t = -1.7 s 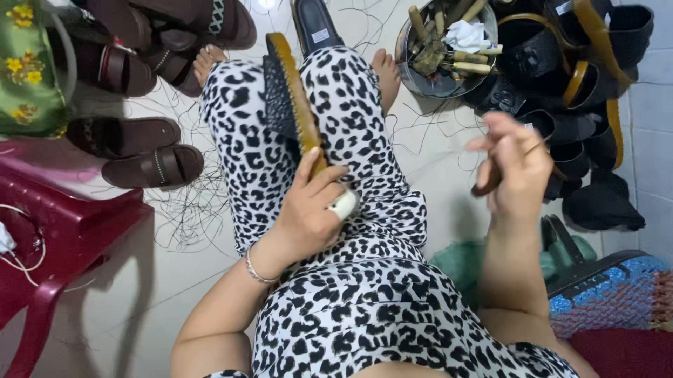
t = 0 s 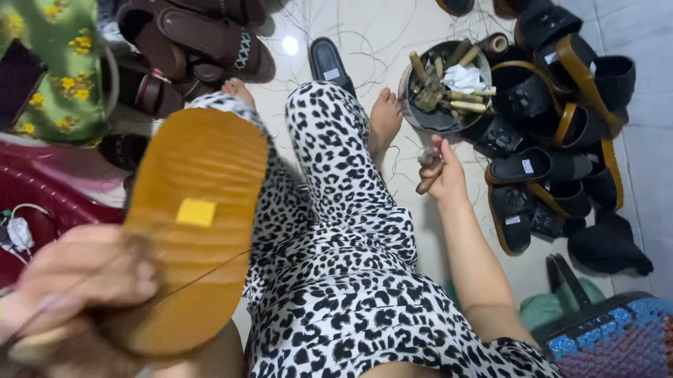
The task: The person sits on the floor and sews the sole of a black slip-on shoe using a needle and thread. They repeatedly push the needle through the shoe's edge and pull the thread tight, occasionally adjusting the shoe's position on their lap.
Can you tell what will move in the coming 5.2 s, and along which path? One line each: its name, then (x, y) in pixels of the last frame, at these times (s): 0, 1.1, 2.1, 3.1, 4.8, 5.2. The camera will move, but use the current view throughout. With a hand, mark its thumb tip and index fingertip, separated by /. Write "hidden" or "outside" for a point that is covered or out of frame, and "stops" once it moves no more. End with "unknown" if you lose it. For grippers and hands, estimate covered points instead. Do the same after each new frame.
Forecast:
black slide sandal with tan sole: (192, 229) (282, 227) (276, 231) (340, 218) (361, 193) (361, 193)
small red-handled thread snips: (429, 158) (385, 207) (448, 182) (286, 197) (434, 125) (446, 141)
wooden-handled stitching awl: (427, 181) hidden (446, 209) hidden (437, 181) (457, 189)
left hand: (87, 313)/(141, 282) (351, 163)/(357, 173) (185, 213)/(194, 192) (266, 189)/(267, 191) (123, 240)/(133, 221) (225, 208)/(222, 223)
right hand: (444, 138)/(434, 137) (376, 212)/(387, 194) (455, 172)/(460, 160) (295, 197)/(295, 186) (439, 128)/(448, 120) (453, 149)/(457, 142)

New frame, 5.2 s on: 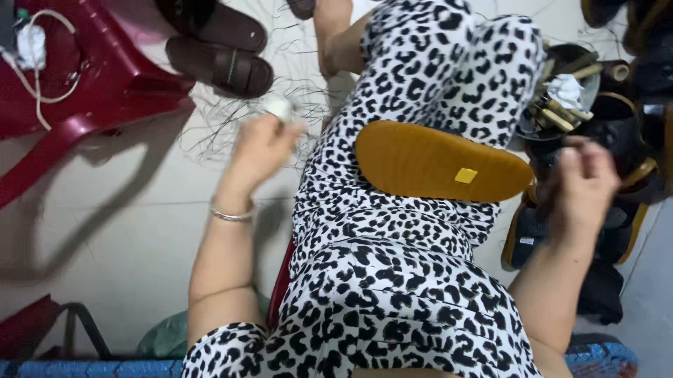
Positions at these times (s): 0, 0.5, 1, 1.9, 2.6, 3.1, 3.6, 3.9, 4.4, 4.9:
black slide sandal with tan sole: (443, 162) (458, 139) (424, 153) (595, 34) hidden hidden hidden hidden hidden hidden
black slide sandal with tan sole: (459, 7) (459, 7) (459, 7) (459, 7) (459, 7) (459, 7) (459, 7) (459, 7) (509, 7) (573, 56)
small red-handled thread snips: (588, 138) (589, 163) (538, 152) outside (498, 127) (517, 113) (550, 90) (544, 97) stops
wooden-handled stitching awl: (547, 191) (539, 216) (502, 203) (591, 181) (480, 142) (489, 134) hidden hidden hidden hidden
left hand: (304, 124)/(289, 139) (356, 150)/(363, 95) (344, 116)/(338, 92) (367, 131)/(379, 106) (364, 121)/(381, 118) (364, 120)/(381, 116) (377, 118)/(391, 122) (377, 118)/(391, 121) (381, 120)/(397, 123) (392, 117)/(403, 112)
right hand: (566, 150)/(571, 144) (571, 167)/(559, 154) (526, 154)/(526, 145) outside (506, 120)/(499, 122) (518, 116)/(518, 112) (534, 78)/(536, 65) (455, 54)/(459, 47) (515, 33)/(507, 26) (567, 103)/(559, 89)

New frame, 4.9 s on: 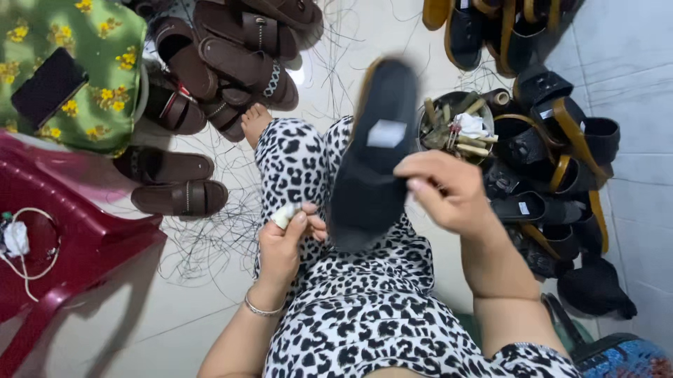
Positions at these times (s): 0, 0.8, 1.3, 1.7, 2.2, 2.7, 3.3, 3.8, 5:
black slide sandal with tan sole: (373, 155) (348, 197) (342, 199) (342, 199) (342, 197) (343, 190) (343, 188) (342, 181) (348, 181)
wooden-handled stitching awl: hidden hidden hidden (430, 217) (379, 191) (389, 177) (362, 176) (361, 177) (385, 181)
black sewing thread: hidden hidden hidden hidden (344, 185) (343, 181) (342, 181) (340, 169) hidden
left hand: (304, 215)/(313, 206) (355, 235)/(331, 237) (296, 227)/(308, 220) (168, 194)/(149, 189) (356, 208)/(335, 140) (359, 202)/(338, 140) (363, 200)/(339, 144) (347, 193)/(350, 183) (350, 189)/(340, 198)
right hand: (419, 167)/(404, 160) (368, 206)/(371, 204) (355, 273)/(352, 267) (426, 197)/(427, 161) (382, 196)/(368, 180) (389, 186)/(370, 174) (364, 180)/(367, 174) (363, 182)/(369, 178) (392, 190)/(368, 179)

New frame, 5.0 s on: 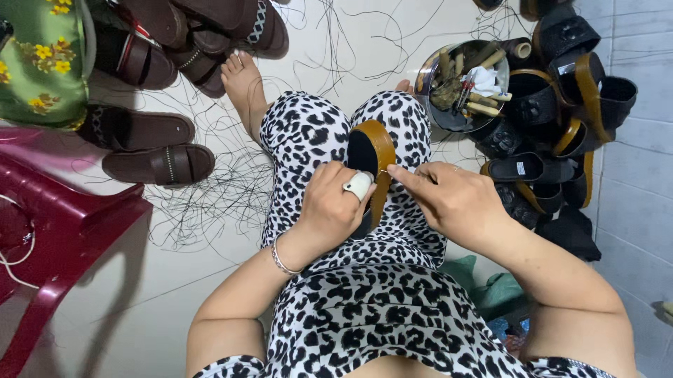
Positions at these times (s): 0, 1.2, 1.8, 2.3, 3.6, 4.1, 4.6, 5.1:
wooden-handled stitching awl: (412, 174) (481, 185) (437, 209) (642, 118) (461, 140) (420, 174) (418, 168) hidden
black sewing thread: hidden (423, 179) (400, 197) hidden hidden (356, 173) hidden hidden
left hand: (373, 182)/(360, 191) (362, 173)/(366, 166) (340, 154)/(342, 167) (318, 205)/(309, 212) (163, 153)/(189, 150) (305, 152)/(285, 113) (388, 191)/(368, 120) (385, 202)/(386, 190)
right hand: (418, 184)/(393, 171) (466, 193)/(444, 156) (415, 210)/(402, 217) (629, 94)/(619, 104) (439, 158)/(439, 106) (419, 190)/(393, 166) (426, 181)/(396, 158) (397, 174)/(395, 159)

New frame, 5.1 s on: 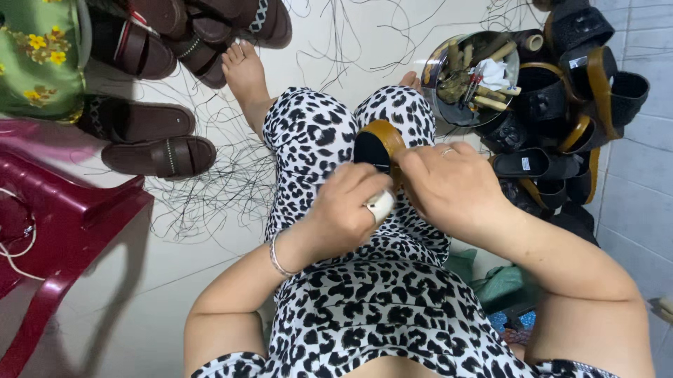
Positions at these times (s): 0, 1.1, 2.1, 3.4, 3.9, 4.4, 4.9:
black slide sandal with tan sole: (377, 163) (375, 184) (375, 184) (375, 184) (373, 178) (373, 177) (378, 189)
wooden-handled stitching awl: hidden (450, 200) hidden (442, 181) (428, 168) (395, 163) (406, 164)
black sewing thread: hidden (414, 197) hidden (360, 166) (371, 167) (376, 167) (381, 167)
left hand: (391, 204)/(393, 192) (346, 165)/(347, 138) (347, 184)/(363, 178) (163, 131)/(170, 147) (392, 190)/(364, 129) (395, 191)/(371, 120) (389, 188)/(388, 179)
right hand: (404, 176)/(403, 160) (425, 206)/(416, 213) (509, 117)/(516, 96) (442, 182)/(420, 155) (431, 181)/(406, 162) (404, 169)/(405, 148) (408, 172)/(405, 154)

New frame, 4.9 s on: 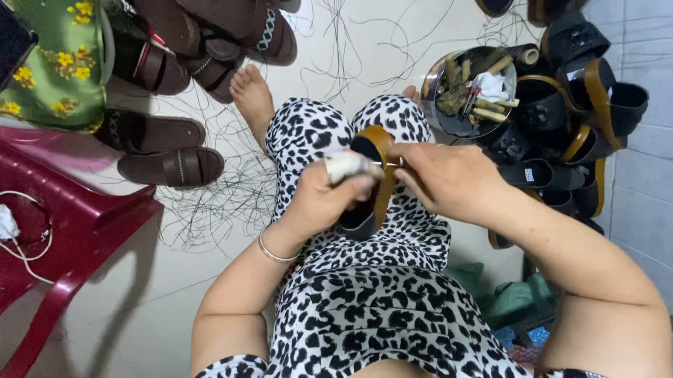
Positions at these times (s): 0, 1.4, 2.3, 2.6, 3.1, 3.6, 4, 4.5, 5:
black slide sandal with tan sole: (368, 184) (370, 181) (370, 181) (370, 181) (370, 181) (370, 181) (367, 175) (369, 175) (375, 166)
wooden-handled stitching awl: (397, 163) (409, 192) (420, 184) (423, 181) (456, 176) (437, 163) (418, 165) (409, 164) (399, 162)
black sewing thread: (373, 165) (364, 183) (287, 142) (258, 126) (418, 161) (364, 174) (367, 167) (372, 165) (377, 162)
left hand: (380, 185)/(380, 177) (360, 190)/(358, 168) (345, 187)/(364, 185) (209, 86)/(242, 68) (358, 173)/(369, 150) (182, 148)/(166, 153) (383, 187)/(362, 124) (392, 188)/(367, 137) (391, 212)/(396, 186)
right hand: (400, 170)/(396, 153) (382, 184)/(369, 180) (482, 118)/(483, 96) (411, 183)/(405, 187) (427, 159)/(416, 174) (439, 177)/(415, 141) (430, 178)/(400, 158) (411, 165)/(407, 156) (410, 166)/(406, 161)

